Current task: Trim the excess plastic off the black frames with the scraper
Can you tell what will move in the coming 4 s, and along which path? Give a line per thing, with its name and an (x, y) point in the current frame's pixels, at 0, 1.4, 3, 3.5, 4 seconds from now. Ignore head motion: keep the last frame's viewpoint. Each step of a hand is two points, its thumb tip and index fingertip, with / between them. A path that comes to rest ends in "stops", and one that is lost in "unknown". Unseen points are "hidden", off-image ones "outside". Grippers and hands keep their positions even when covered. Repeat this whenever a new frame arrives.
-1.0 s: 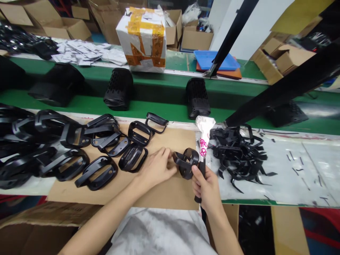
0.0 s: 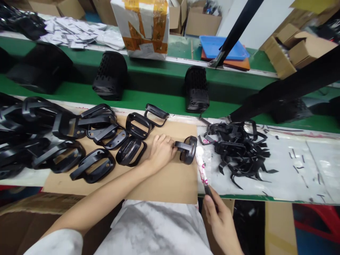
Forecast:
cloth-wrapped hammer with black handle: (202, 172) (210, 171) (195, 168) (197, 169) (184, 148)
black plastic frame with handle: (186, 150) (189, 149) hidden hidden (173, 177)
right hand: (207, 195)/(204, 185) (207, 198)/(214, 183) (195, 168)/(190, 160) (193, 165)/(190, 161) (190, 161)/(189, 156)

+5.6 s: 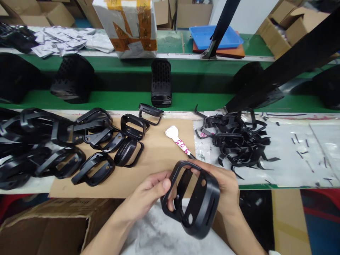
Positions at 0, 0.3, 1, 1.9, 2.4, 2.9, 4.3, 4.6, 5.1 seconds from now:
cloth-wrapped hammer with black handle: (184, 147) (184, 147) (184, 147) (184, 147) (184, 147) (176, 149) (188, 153) stops
black plastic frame with handle: (191, 198) (192, 186) (192, 161) outside hidden hidden hidden hidden hidden
black plastic frame with handle: (151, 114) (151, 114) (151, 114) (151, 114) (151, 114) (151, 114) (176, 172) (171, 178) (176, 179)
U-shaped black plastic strip: (201, 115) (201, 115) (201, 115) (201, 115) (201, 115) (201, 115) (200, 109) (222, 91) (230, 92)
left hand: (168, 177)/(170, 198) (165, 161)/(168, 165) (165, 165)/(170, 166) outside unknown

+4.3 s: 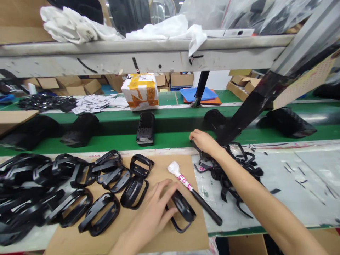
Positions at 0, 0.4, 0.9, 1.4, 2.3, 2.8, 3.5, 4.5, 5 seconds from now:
black plastic frame with handle: (181, 210) (177, 220) (181, 219) (173, 195) (162, 206) (163, 214) (176, 196) (190, 212) (188, 213)
U-shaped black plastic strip: (195, 145) (207, 133) (213, 135) (184, 212) (201, 154) (193, 142) (208, 172) stops
left hand: (171, 207)/(178, 188) (168, 202)/(172, 202) (176, 198)/(174, 195) (167, 179)/(171, 180) (165, 190)/(161, 200) (165, 191)/(159, 202) (164, 178)/(167, 188) (172, 200)/(177, 215) (169, 198)/(177, 217)
right hand: (194, 138)/(190, 140) (214, 127)/(209, 128) (221, 133)/(223, 134) (192, 180)/(191, 180) (191, 154)/(188, 149) (193, 142)/(194, 144) (210, 195)/(206, 179) (198, 230)/(179, 185) unknown

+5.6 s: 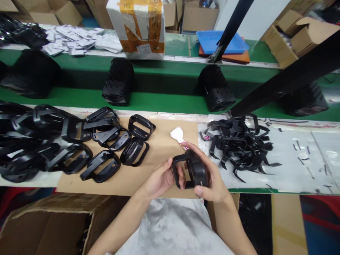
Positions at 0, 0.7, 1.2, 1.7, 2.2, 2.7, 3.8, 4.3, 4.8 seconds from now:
cloth-wrapped hammer with black handle: (184, 144) (184, 144) (184, 144) (191, 148) (187, 167) (190, 168) (212, 165) (195, 170) (194, 170)
black plastic frame with handle: (190, 171) (188, 167) (178, 158) (171, 145) (174, 146) (174, 145) (173, 147) stops
left hand: (172, 156)/(181, 173) (172, 151)/(176, 166) (170, 141)/(163, 155) (166, 134)/(159, 147) (168, 139)/(160, 150) (170, 138)/(168, 153) (169, 141)/(168, 154) stops
right hand: (195, 191)/(187, 144) (185, 184)/(187, 142) (181, 176)/(189, 142) (198, 159)/(195, 157) (196, 181)/(190, 176) (197, 182)/(191, 176) (211, 184)/(207, 174) (202, 185)/(198, 175) (200, 185)/(199, 175)

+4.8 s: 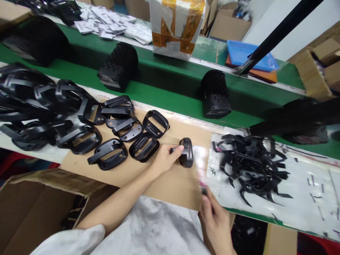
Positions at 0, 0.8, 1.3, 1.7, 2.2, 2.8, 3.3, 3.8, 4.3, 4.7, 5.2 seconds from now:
cloth-wrapped hammer with black handle: (202, 181) (199, 173) (246, 172) (216, 157) (217, 144) (203, 189) (203, 179) (205, 183) (201, 180) (203, 179) (210, 177)
black plastic frame with handle: (185, 152) (184, 151) (182, 170) (197, 159) (194, 160) (194, 164) (198, 153) (197, 153) stops
left hand: (183, 145)/(176, 157) (180, 142)/(172, 155) (170, 132)/(162, 163) (182, 142)/(191, 150) (189, 158)/(181, 163) (190, 159)/(178, 164) (196, 150)/(183, 157) (196, 150)/(184, 158) (196, 151)/(183, 157) (195, 151)/(182, 158) (191, 148)/(178, 155)
right hand: (204, 197)/(202, 186) (205, 195)/(204, 185) (210, 187)/(219, 182) (199, 177)/(202, 181) (211, 163)/(203, 162) (210, 206)/(201, 202) (207, 196)/(200, 194) (212, 198)/(204, 200) (206, 199)/(201, 205) (208, 198)/(204, 206) (213, 196)/(206, 201)

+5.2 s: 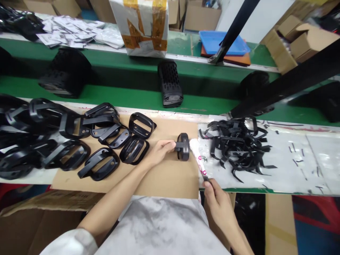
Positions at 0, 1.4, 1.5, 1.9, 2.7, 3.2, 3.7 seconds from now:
cloth-wrapped hammer with black handle: (201, 165) (190, 146) stops
black plastic frame with handle: (182, 147) (206, 174) (210, 170) (211, 159) (193, 179) (190, 188) (187, 178)
left hand: (177, 141)/(168, 151) (176, 156)/(184, 160) (176, 150)/(188, 150) (181, 159)/(186, 160) (180, 161)/(176, 169) (175, 159)/(174, 169) (166, 170)/(167, 182)

